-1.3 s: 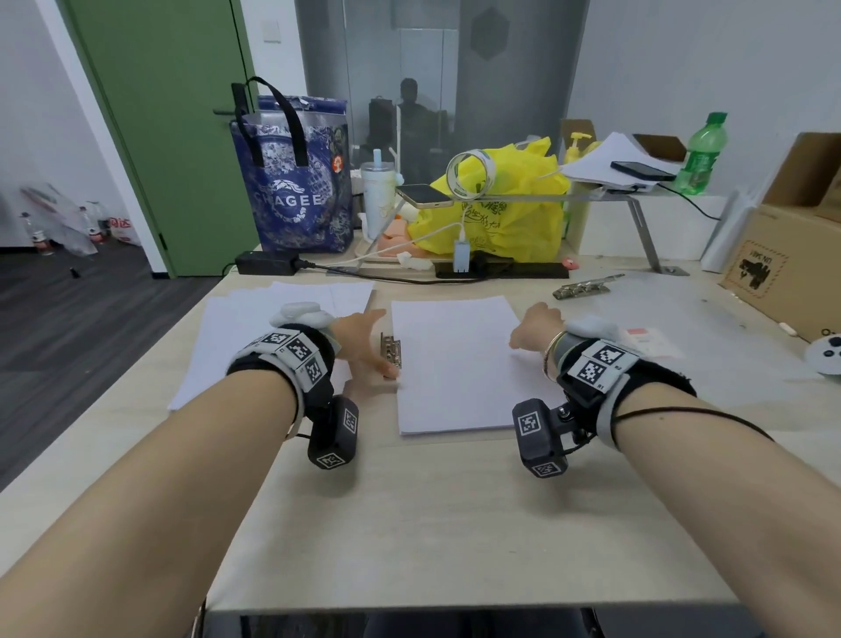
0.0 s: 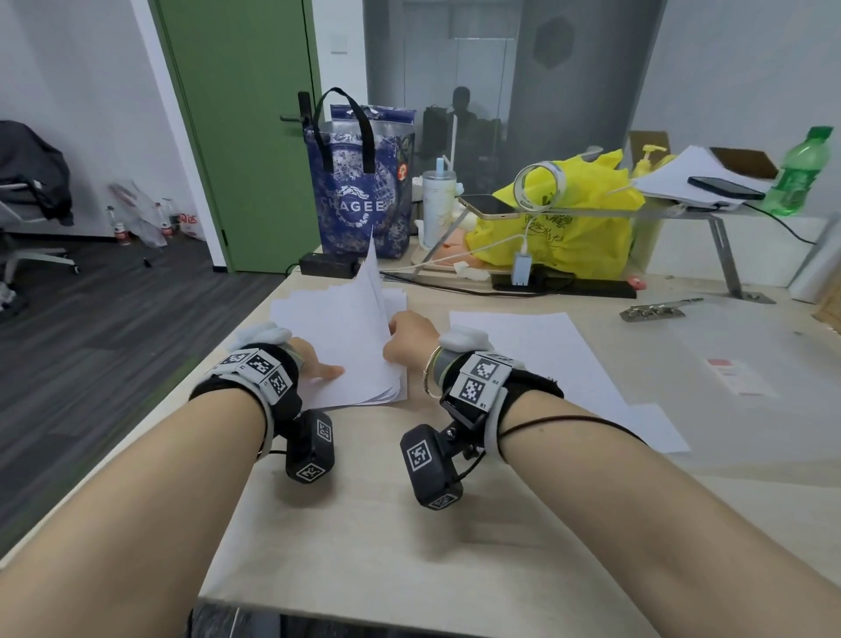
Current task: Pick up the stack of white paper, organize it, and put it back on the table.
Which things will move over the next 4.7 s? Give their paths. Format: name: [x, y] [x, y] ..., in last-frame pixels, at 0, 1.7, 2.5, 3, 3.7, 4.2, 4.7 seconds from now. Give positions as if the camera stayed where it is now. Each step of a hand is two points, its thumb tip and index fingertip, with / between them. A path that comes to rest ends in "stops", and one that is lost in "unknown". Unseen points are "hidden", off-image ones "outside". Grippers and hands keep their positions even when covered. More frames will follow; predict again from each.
white paper stack: [536, 355] [507, 393] [394, 366] [381, 381] [346, 369] stops
white paper stack: [367, 322] [591, 364] [519, 350] [505, 378] [547, 335] [573, 286] [596, 271]
translucent folder with metal clips: [624, 388] [676, 444] [498, 436] [442, 451] [456, 403] stops
left hand: [342, 362]/[298, 360] [468, 370]/[454, 372] [344, 332]/[338, 336] [342, 345]/[324, 335] [483, 349]/[449, 351] [501, 297]/[498, 271] [521, 259]/[526, 239]
right hand: [394, 351]/[395, 350] [678, 392]/[693, 397] [601, 361]/[607, 367] [574, 377]/[581, 383] [619, 339]/[614, 331] [647, 336]/[643, 313] [678, 270]/[669, 241]

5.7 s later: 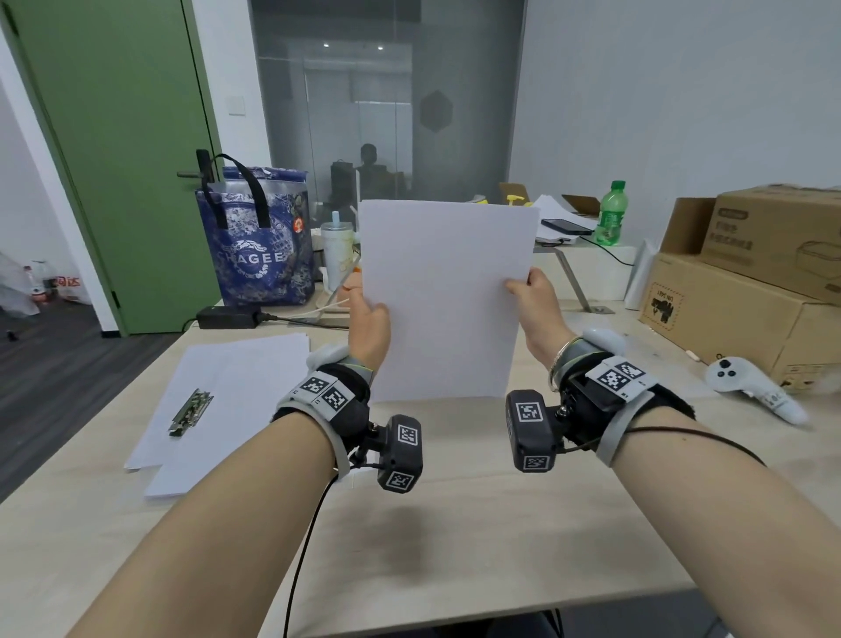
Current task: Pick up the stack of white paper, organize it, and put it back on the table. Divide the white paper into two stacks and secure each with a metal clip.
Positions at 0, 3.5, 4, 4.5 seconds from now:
white paper stack: [444, 300] [440, 412] stops
left hand: [379, 310]/[370, 285] [402, 396]/[387, 380] unknown
right hand: [506, 285]/[503, 273] [415, 332]/[410, 328] [403, 334]/[399, 334] [399, 350]/[399, 355]

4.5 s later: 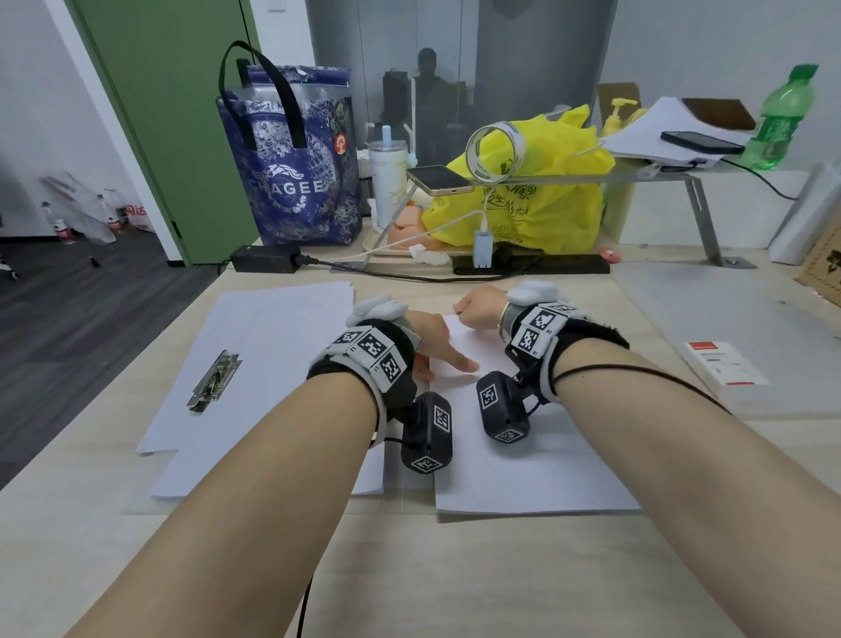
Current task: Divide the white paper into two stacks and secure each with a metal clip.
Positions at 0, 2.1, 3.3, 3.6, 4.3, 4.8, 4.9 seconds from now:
white paper stack: [273, 384] [323, 376] [352, 341] [394, 328] [540, 358] [541, 390] [544, 387]
white paper stack: [532, 428] [532, 428] [532, 428] [532, 428] [532, 428] [532, 428] [569, 435]
translucent folder with metal clips: [409, 414] [416, 383] [415, 395] [422, 396] [549, 378] [545, 398] [547, 394]
left hand: [482, 368]/[445, 354] [258, 378]/[232, 357] [274, 266]/[293, 263] [363, 130]/[387, 216] [524, 336]/[491, 337] [500, 402]/[474, 410] [506, 399]/[487, 410]
right hand: [463, 312]/[461, 316] [491, 473]/[477, 414] [458, 400]/[469, 343] [420, 194]/[424, 247] [716, 385]/[657, 349] [651, 456]/[656, 422] [653, 450]/[660, 416]

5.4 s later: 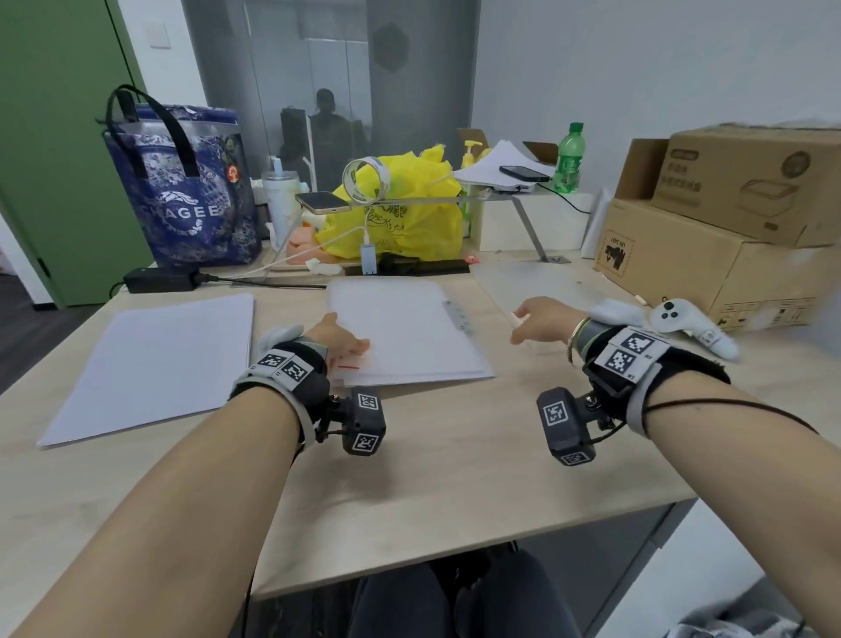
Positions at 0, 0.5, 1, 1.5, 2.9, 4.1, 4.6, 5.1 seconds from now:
white paper stack: [401, 329] [401, 329] [401, 329] [401, 329] [491, 366] [512, 310] [534, 290] [535, 295]
white paper stack: [403, 334] [403, 334] [403, 334] [403, 334] [495, 370] [521, 315] [542, 302] hidden
translucent folder with metal clips: [401, 329] [401, 329] [401, 329] [401, 329] [487, 363] [513, 314] [535, 294] [539, 296]
translucent folder with metal clips: [552, 292] [552, 292] [528, 307] [516, 298] [466, 296] [381, 312] [410, 314] [423, 303]
left hand: [370, 343]/[327, 317] [365, 342]/[332, 316] [359, 356]/[325, 337] [361, 356]/[326, 347] [418, 310]/[416, 310] [311, 310]/[304, 322] [344, 314]/[341, 331] [358, 306]/[350, 326]
right hand: [510, 339]/[521, 315] [509, 360]/[541, 331] [488, 360]/[522, 333] [510, 354]/[521, 341] [458, 322]/[482, 294] [480, 364]/[508, 328] [509, 340]/[539, 312] [483, 294]/[505, 322]

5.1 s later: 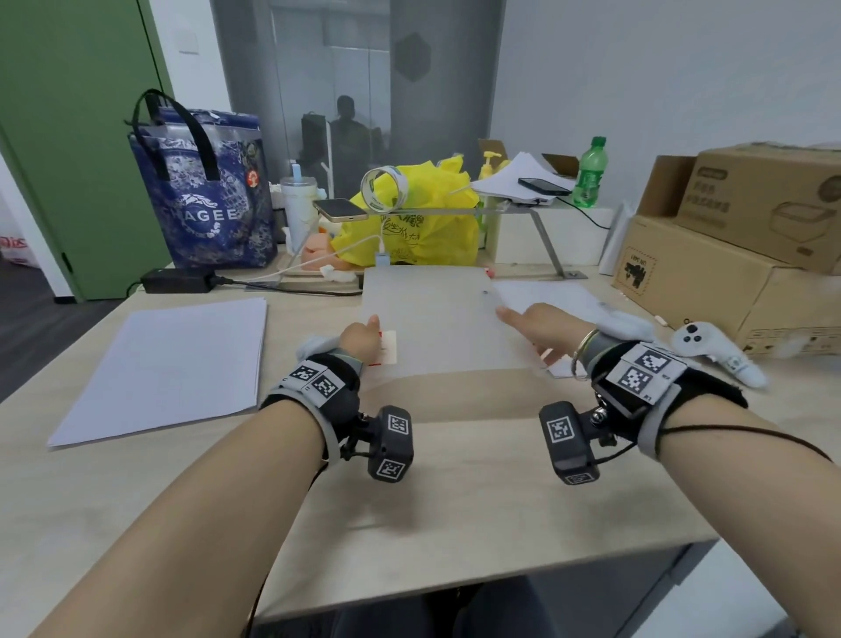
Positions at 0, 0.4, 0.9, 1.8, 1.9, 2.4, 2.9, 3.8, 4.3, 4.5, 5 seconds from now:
translucent folder with metal clips: [440, 322] [506, 336] [532, 350] [483, 321] [465, 324] [428, 352] [408, 372] [426, 372] stops
left hand: [371, 318]/[361, 337] [470, 340]/[452, 367] [493, 384]/[474, 359] [482, 259]/[475, 298] [456, 226]/[450, 280] [344, 261]/[342, 269] [299, 347]/[264, 342] [286, 386]/[262, 379] [321, 416]/[282, 398] [322, 420]/[281, 410] [335, 420]/[291, 409]
right hand: [498, 311]/[520, 340] [567, 335]/[586, 351] [588, 342]/[611, 345] [507, 183]/[495, 214] [475, 186]/[454, 222] [375, 248]/[380, 281] [411, 334]/[425, 326] [382, 404]/[403, 354] [386, 407]/[402, 352] stops

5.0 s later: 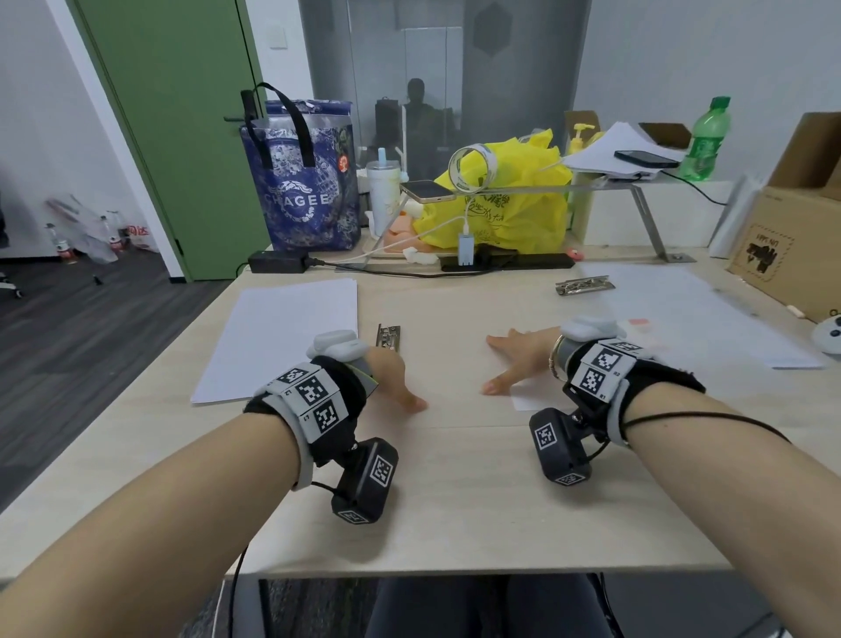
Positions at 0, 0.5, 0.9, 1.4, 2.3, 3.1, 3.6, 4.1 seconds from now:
translucent folder with metal clips: [523, 358] [523, 358] [523, 358] [527, 356] [470, 366] [479, 363] stops
left hand: [430, 397]/[386, 384] [408, 340]/[382, 343] [407, 309]/[383, 311] [406, 327]/[385, 331] [383, 345]/[343, 322] [473, 367]/[451, 323] [476, 367]/[449, 325] [477, 369]/[450, 338]
right hand: [481, 390]/[492, 336] [482, 391]/[492, 336] [483, 391]/[492, 337] [482, 391]/[493, 338] [481, 402]/[496, 344] [500, 330]/[520, 292] [492, 321]/[508, 295] [493, 317]/[510, 297]

